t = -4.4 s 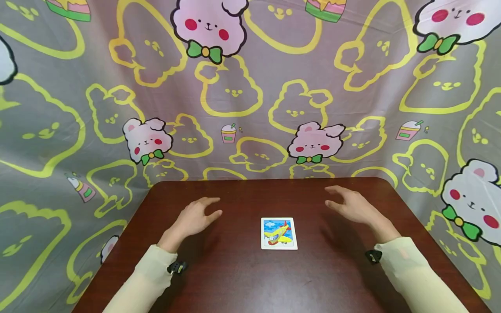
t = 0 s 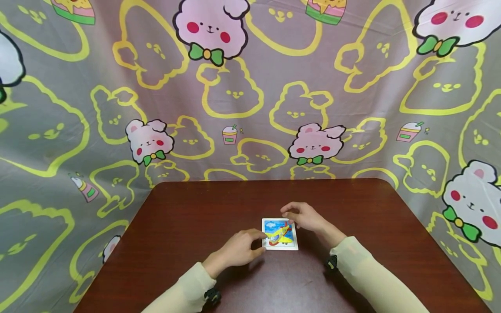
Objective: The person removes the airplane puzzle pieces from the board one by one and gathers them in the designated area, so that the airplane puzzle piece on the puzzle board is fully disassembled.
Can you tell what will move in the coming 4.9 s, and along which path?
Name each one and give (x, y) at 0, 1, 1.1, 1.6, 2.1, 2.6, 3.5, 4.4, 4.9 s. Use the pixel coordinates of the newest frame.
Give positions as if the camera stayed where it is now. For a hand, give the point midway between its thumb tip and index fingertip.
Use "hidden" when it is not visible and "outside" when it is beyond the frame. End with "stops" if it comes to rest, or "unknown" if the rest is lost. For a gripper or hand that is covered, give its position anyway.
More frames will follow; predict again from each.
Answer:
left hand: (266, 244) (272, 248) (272, 247) (275, 251) stops
right hand: (283, 214) (275, 218) (274, 218) stops

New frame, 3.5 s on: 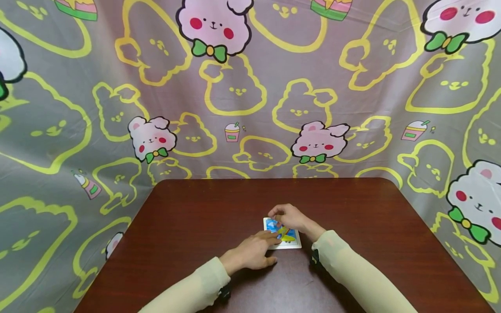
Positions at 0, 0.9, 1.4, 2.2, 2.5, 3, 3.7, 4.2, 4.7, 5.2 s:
blue puzzle piece with white cloud: (271, 223) (271, 223) (272, 223) (271, 223) (272, 223) (272, 222) (282, 220) (295, 220) (301, 220) (303, 222)
right hand: (272, 218) (272, 217) (273, 218) (272, 219) (272, 220) (272, 221) (283, 218) (297, 216) (303, 218) (305, 219)

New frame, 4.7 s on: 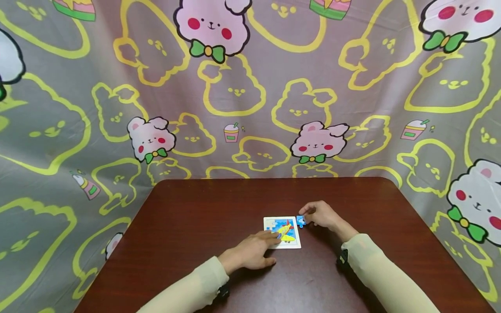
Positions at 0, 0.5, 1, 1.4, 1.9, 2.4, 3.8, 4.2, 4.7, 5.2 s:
right hand: (303, 218) (304, 219) (301, 218) (292, 217) (282, 219) (276, 221) (274, 224) (273, 224) (274, 220) (280, 219)

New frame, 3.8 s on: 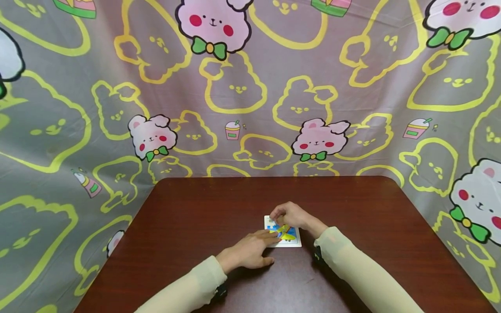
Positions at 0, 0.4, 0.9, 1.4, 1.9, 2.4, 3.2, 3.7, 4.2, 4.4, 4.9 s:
right hand: (275, 223) (274, 222) (275, 219) (281, 217) (281, 217) (281, 217) (281, 218) (281, 218) (281, 218) (281, 218) (287, 216)

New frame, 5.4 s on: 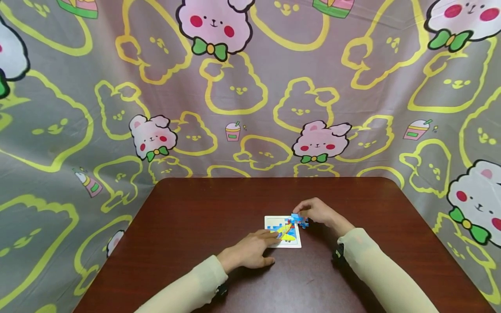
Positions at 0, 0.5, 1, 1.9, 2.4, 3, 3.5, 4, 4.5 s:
blue sky puzzle piece: (296, 217) (310, 217) (316, 219) (319, 221) stops
right hand: (296, 214) (309, 214) (316, 215) (319, 215) (306, 213) (291, 218) (286, 221) (284, 222) (285, 218)

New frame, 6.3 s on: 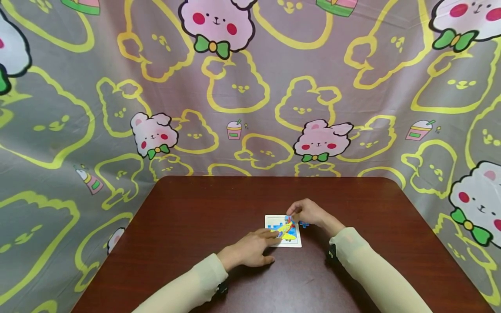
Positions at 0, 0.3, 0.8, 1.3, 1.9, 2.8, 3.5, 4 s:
puzzle piece with red airplane tail: (290, 221) (290, 221) (293, 220) (301, 217) (315, 216) (332, 219) stops
right hand: (290, 218) (291, 218) (294, 216) (302, 214) (316, 213) (333, 215) (334, 216) (331, 214)

